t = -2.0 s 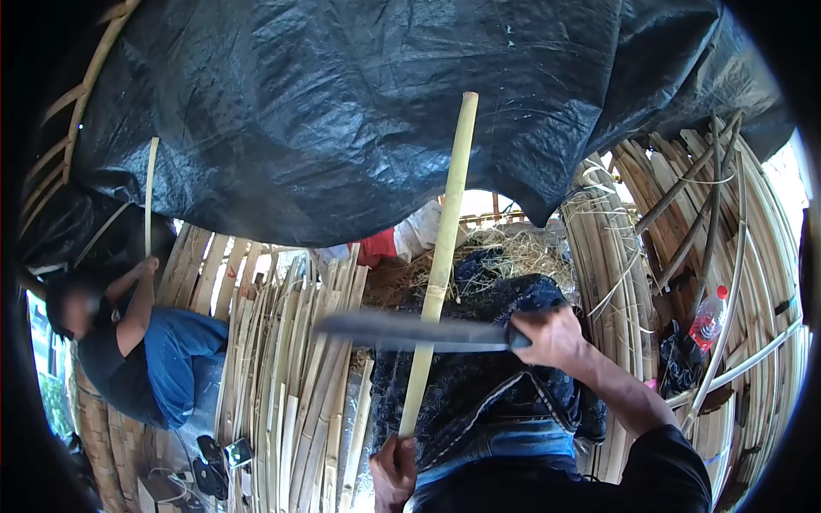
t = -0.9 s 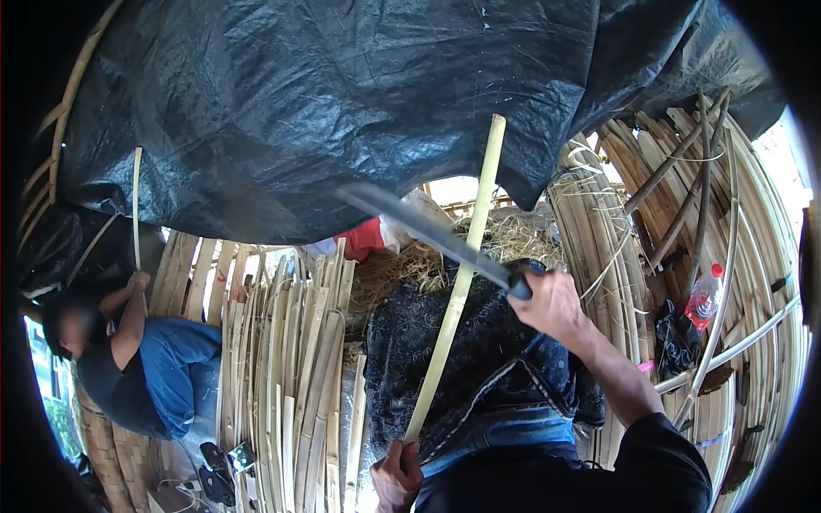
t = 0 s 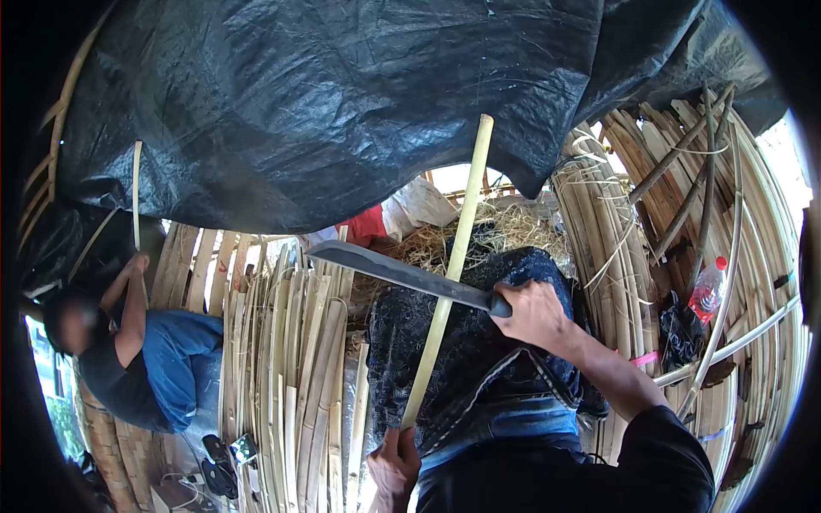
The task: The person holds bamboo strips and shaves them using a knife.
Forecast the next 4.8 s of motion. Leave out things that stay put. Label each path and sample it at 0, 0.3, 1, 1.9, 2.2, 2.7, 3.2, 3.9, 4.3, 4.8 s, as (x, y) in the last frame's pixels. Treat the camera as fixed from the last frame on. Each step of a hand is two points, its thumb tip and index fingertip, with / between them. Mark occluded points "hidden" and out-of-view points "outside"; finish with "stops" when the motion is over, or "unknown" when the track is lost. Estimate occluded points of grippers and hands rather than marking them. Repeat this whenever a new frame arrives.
pale bamboo strip: (453, 274) (456, 277) (437, 256) (476, 293) (460, 324) (443, 361) (433, 338) (427, 342) (427, 339) (428, 349)
large black-handled knife: (421, 281) (449, 233) (419, 298) (566, 142) (526, 184) (495, 217) (442, 245) (386, 351) (402, 360) (446, 241)
left hand: (409, 432)/(405, 439) (407, 439)/(404, 446) (414, 437)/(409, 436) (406, 462)/(406, 456) (394, 471)/(388, 476) (393, 483)/(377, 469) (435, 381)/(450, 386) (420, 387)/(428, 395) (423, 383)/(420, 385) (426, 392)/(429, 402)
right hand: (493, 312)/(500, 300) (511, 279)/(518, 274) (510, 306)/(510, 287) (533, 185)/(539, 201) (505, 208)/(516, 227) (480, 240)/(492, 250) (445, 306)/(453, 319) (446, 376)/(467, 348) (462, 369)/(488, 341) (478, 288)/(502, 273)

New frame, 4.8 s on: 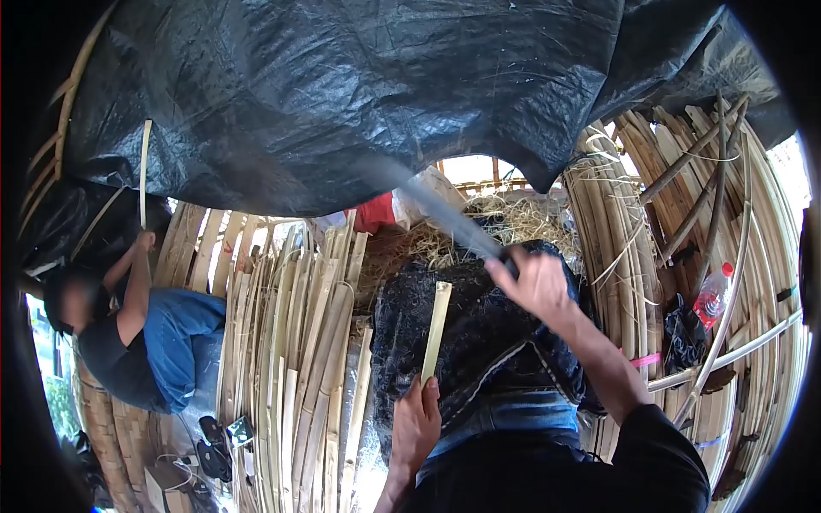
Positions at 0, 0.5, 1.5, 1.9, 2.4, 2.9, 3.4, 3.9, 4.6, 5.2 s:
pale bamboo strip: (435, 336) (428, 331) (438, 322) (438, 318) (439, 320) (440, 323) (444, 338) (454, 357) (442, 335) (447, 345)
large black-handled knife: (458, 228) (401, 321) (427, 265) (430, 262) (464, 222) (437, 277) (479, 229) (418, 343) (425, 301) (430, 325)
left hand: (431, 379)/(433, 390) (430, 366)/(429, 371) (436, 360)/(429, 359) (436, 348)/(430, 354) (435, 362)/(428, 368) (435, 359)/(438, 377) (436, 375)/(438, 395) (446, 380)/(445, 408) (444, 376)/(440, 380) (446, 372)/(434, 369)
right hand: (488, 277)/(512, 264) (462, 347)/(484, 324) (478, 298)/(499, 282) (482, 291)/(503, 273) (504, 261)/(525, 247) (492, 320)/(508, 314) (520, 286)/(528, 277) (484, 360)/(503, 330) (481, 343)/(502, 328) (489, 345)/(510, 321)

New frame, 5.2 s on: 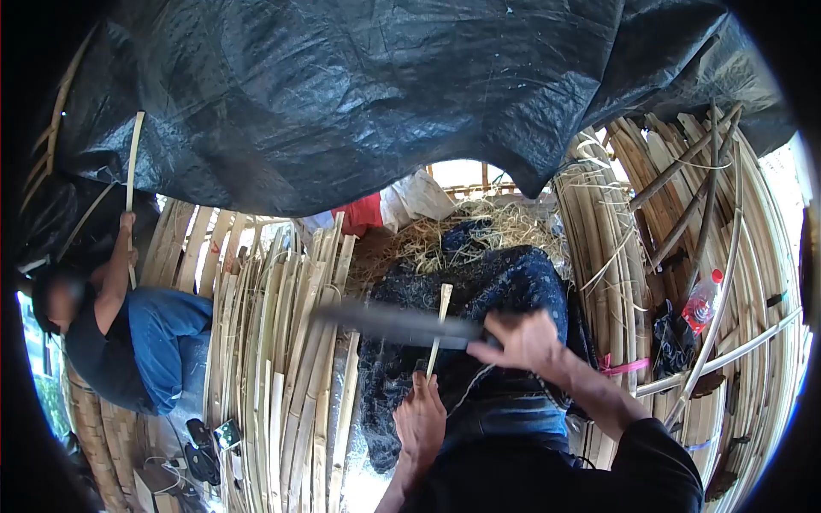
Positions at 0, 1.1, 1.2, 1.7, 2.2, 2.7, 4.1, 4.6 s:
pale bamboo strip: (434, 350) (445, 323) (448, 331) (445, 330) (443, 352) (438, 349) (439, 331) (445, 351)
large black-handled knife: (417, 330) (411, 339) (458, 240) (445, 258) (421, 293) (420, 298) (433, 258) (441, 276)
left hand: (433, 377)/(421, 374) (439, 363)/(428, 361) (440, 371)/(429, 371) (441, 364)/(432, 368) (445, 365)/(444, 379) (442, 363)/(443, 382) (443, 349)/(447, 363) (455, 368)/(458, 371)
right hand: (476, 350)/(498, 326) (474, 341)/(493, 324) (497, 279)/(523, 266) (495, 308)/(507, 310) (478, 336)/(497, 317) (474, 332)/(500, 311) (488, 301)/(511, 280) (498, 315)/(519, 294)

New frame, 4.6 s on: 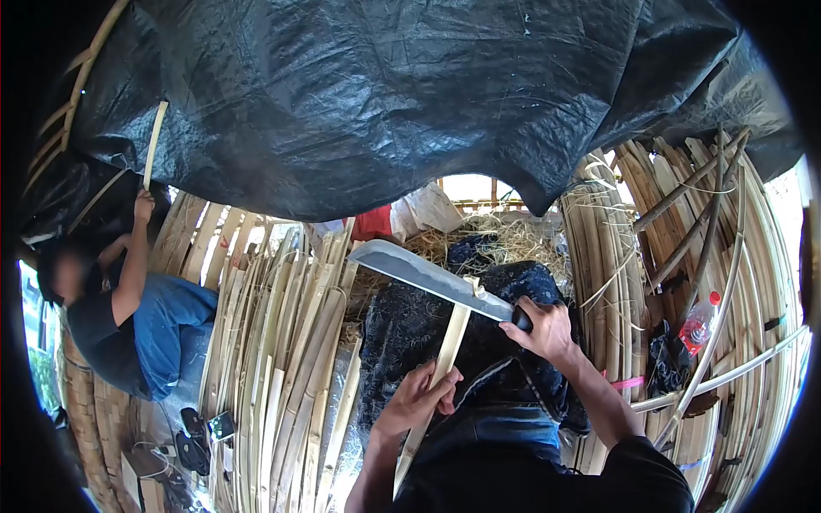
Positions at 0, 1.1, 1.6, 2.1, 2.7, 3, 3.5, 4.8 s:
pale bamboo strip: (446, 357) (440, 346) (441, 343) (434, 343) (437, 335) (483, 354) (446, 355) (477, 356)
large black-handled knife: (446, 285) (443, 273) (450, 256) (430, 299) (426, 340) (510, 170) (442, 292) (530, 165)
left hand: (455, 374)/(458, 377) (442, 346)/(446, 362) (443, 344)/(447, 362) (437, 347)/(438, 365) (441, 350)/(439, 370) (475, 389)/(473, 403) (451, 367)/(453, 383) (459, 385)/(458, 397)
right hand: (499, 325)/(520, 307) (488, 305)/(501, 291) (487, 307)/(501, 293) (484, 318)/(490, 297) (483, 337)/(482, 318) (526, 225)/(536, 228) (499, 318)/(504, 305) (540, 226)/(548, 234)

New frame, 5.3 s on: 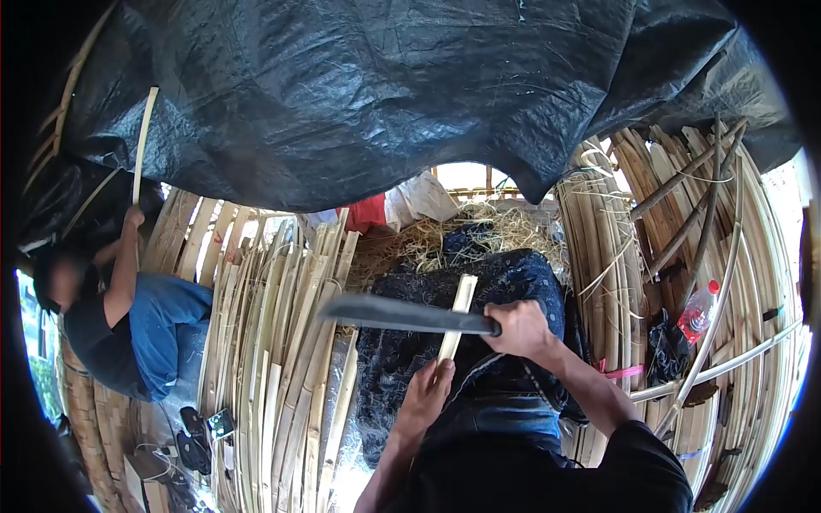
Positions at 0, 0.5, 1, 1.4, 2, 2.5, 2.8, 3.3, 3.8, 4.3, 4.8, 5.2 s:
pale bamboo strip: (450, 341) (446, 331) (448, 337) (437, 335) (437, 339) (430, 344) (428, 348) (430, 340) (438, 347) (428, 342) (426, 344) (419, 362)
large black-handled knife: (423, 318) (423, 278) (441, 234) (450, 228) (420, 302) (426, 292) (388, 328) (470, 230) (396, 315) (402, 300) (416, 288) (395, 343)
left hand: (447, 362)/(451, 378) (443, 361)/(447, 376) (441, 369)/(443, 380) (434, 367)/(439, 382) (434, 374)/(434, 381) (428, 373)/(429, 381) (429, 375)/(425, 374) (427, 375)/(428, 384) (435, 376)/(435, 387) (428, 370)/(433, 384) (424, 372)/(429, 388) (422, 373)/(425, 392)
right hand: (485, 328)/(493, 315) (483, 295)/(491, 280) (492, 257)/(502, 250) (495, 279)/(503, 269) (480, 291)/(491, 287) (482, 320)/(489, 305) (448, 340)/(458, 328) (507, 282)/(520, 275) (459, 333)/(470, 323) (461, 324)/(471, 310) (472, 318)/(480, 306) (463, 342)/(469, 330)

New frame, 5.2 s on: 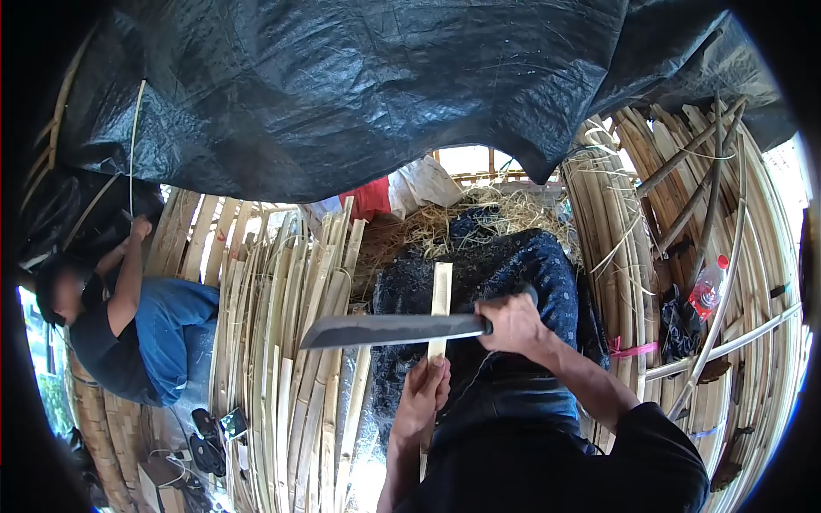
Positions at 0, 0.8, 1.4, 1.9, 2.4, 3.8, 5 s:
pale bamboo strip: (436, 346) (442, 336) (458, 339) (453, 320) (450, 311) (449, 315) (454, 301)
large black-handled knife: (410, 328) (427, 304) (453, 225) (418, 297) (469, 224) (426, 300) (424, 263)
left hand: (440, 357)/(444, 377) (445, 357)/(448, 377) (457, 360)/(460, 376) (453, 351)/(453, 364) (448, 349)/(452, 364) (448, 346)/(450, 356) (454, 337)/(450, 340)
right hand: (479, 324)/(485, 311) (493, 305)/(496, 290) (499, 270)/(505, 261) (484, 304)/(488, 292) (507, 274)/(516, 265) (491, 288)/(497, 277) (484, 282)/(488, 271)

